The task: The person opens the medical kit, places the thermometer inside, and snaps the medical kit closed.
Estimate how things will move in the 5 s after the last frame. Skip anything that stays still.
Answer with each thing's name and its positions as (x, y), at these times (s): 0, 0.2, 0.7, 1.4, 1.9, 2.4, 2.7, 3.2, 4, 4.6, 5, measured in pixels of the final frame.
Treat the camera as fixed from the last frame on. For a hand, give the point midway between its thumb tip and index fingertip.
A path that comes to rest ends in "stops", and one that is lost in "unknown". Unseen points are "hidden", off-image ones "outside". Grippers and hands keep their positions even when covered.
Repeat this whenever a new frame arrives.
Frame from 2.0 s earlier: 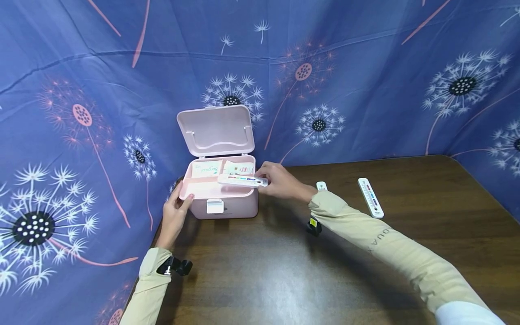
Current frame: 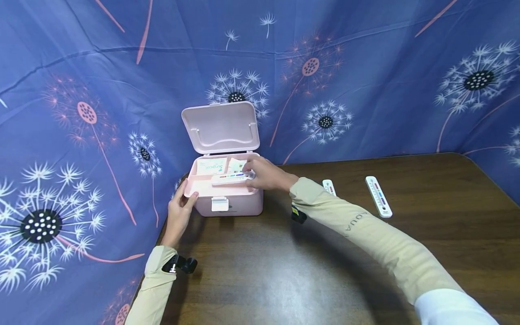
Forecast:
white thermometer case with colorful label: (234, 179) (233, 179) (230, 181) (227, 181) (225, 182) stops
right hand: (249, 179) (248, 179) (247, 182) (249, 183) (248, 182) (246, 182) (244, 181) (245, 182) (245, 177) (264, 175) (276, 178)

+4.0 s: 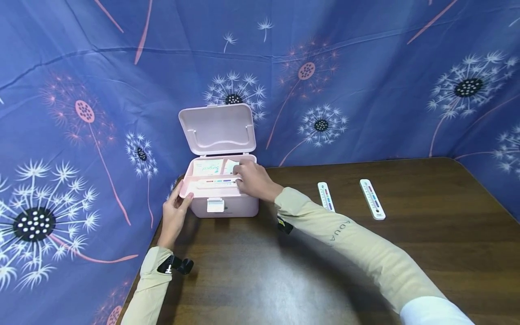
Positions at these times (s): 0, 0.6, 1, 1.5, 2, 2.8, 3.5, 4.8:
right hand: (242, 178) (260, 176) (271, 179) (281, 183) (292, 186) (307, 193) (317, 198) (328, 203)

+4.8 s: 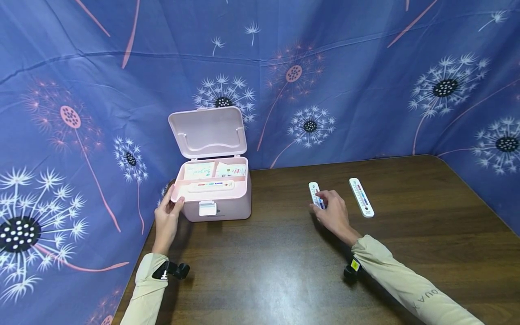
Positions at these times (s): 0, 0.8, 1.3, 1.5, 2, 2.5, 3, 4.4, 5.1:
white thermometer case with colorful label: (317, 197) (317, 199) (316, 200) (316, 201) (314, 199) (310, 197) (306, 196) (291, 195) (283, 195)
right hand: (319, 202) (324, 210) (328, 213) (329, 213) (328, 210) (326, 208) (321, 206) (307, 203) (302, 203)

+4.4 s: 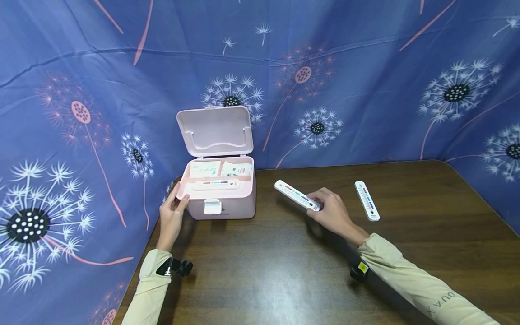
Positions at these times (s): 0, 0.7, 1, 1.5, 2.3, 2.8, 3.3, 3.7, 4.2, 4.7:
white thermometer case with colorful label: (297, 196) (291, 196) (288, 195) (284, 196) (275, 194) (267, 190) (262, 189) (258, 189) (254, 187) (250, 186)
right hand: (313, 205) (308, 205) (305, 204) (301, 204) (293, 201) (286, 196) (281, 193) (277, 194) (272, 191) (268, 189)

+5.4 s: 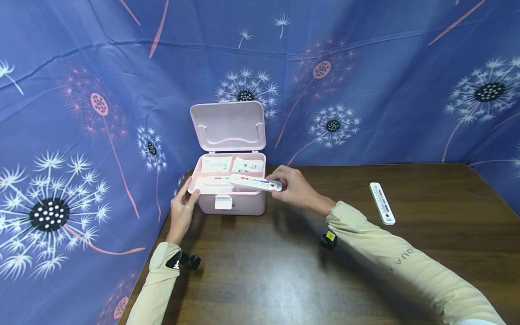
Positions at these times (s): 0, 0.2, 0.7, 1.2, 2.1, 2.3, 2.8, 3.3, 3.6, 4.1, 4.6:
white thermometer case with colorful label: (256, 182) (254, 182) (250, 183) (246, 183) (240, 182) (238, 183) (236, 185) (231, 185) (228, 186) (226, 185) (223, 185)
right hand: (275, 186) (273, 186) (270, 186) (265, 186) (258, 183) (257, 184) (253, 185) (248, 186) stops

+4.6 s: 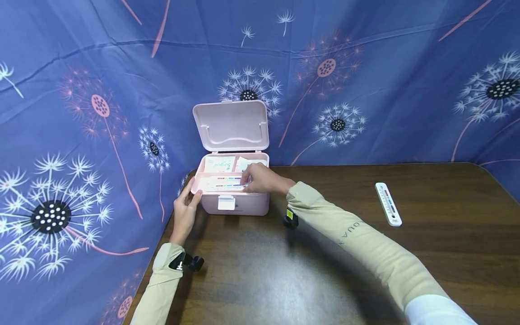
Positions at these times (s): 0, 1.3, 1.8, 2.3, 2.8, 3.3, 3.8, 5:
right hand: (248, 189) (249, 190) (250, 186) (258, 183) (269, 183) (280, 187) (290, 189) (316, 194)

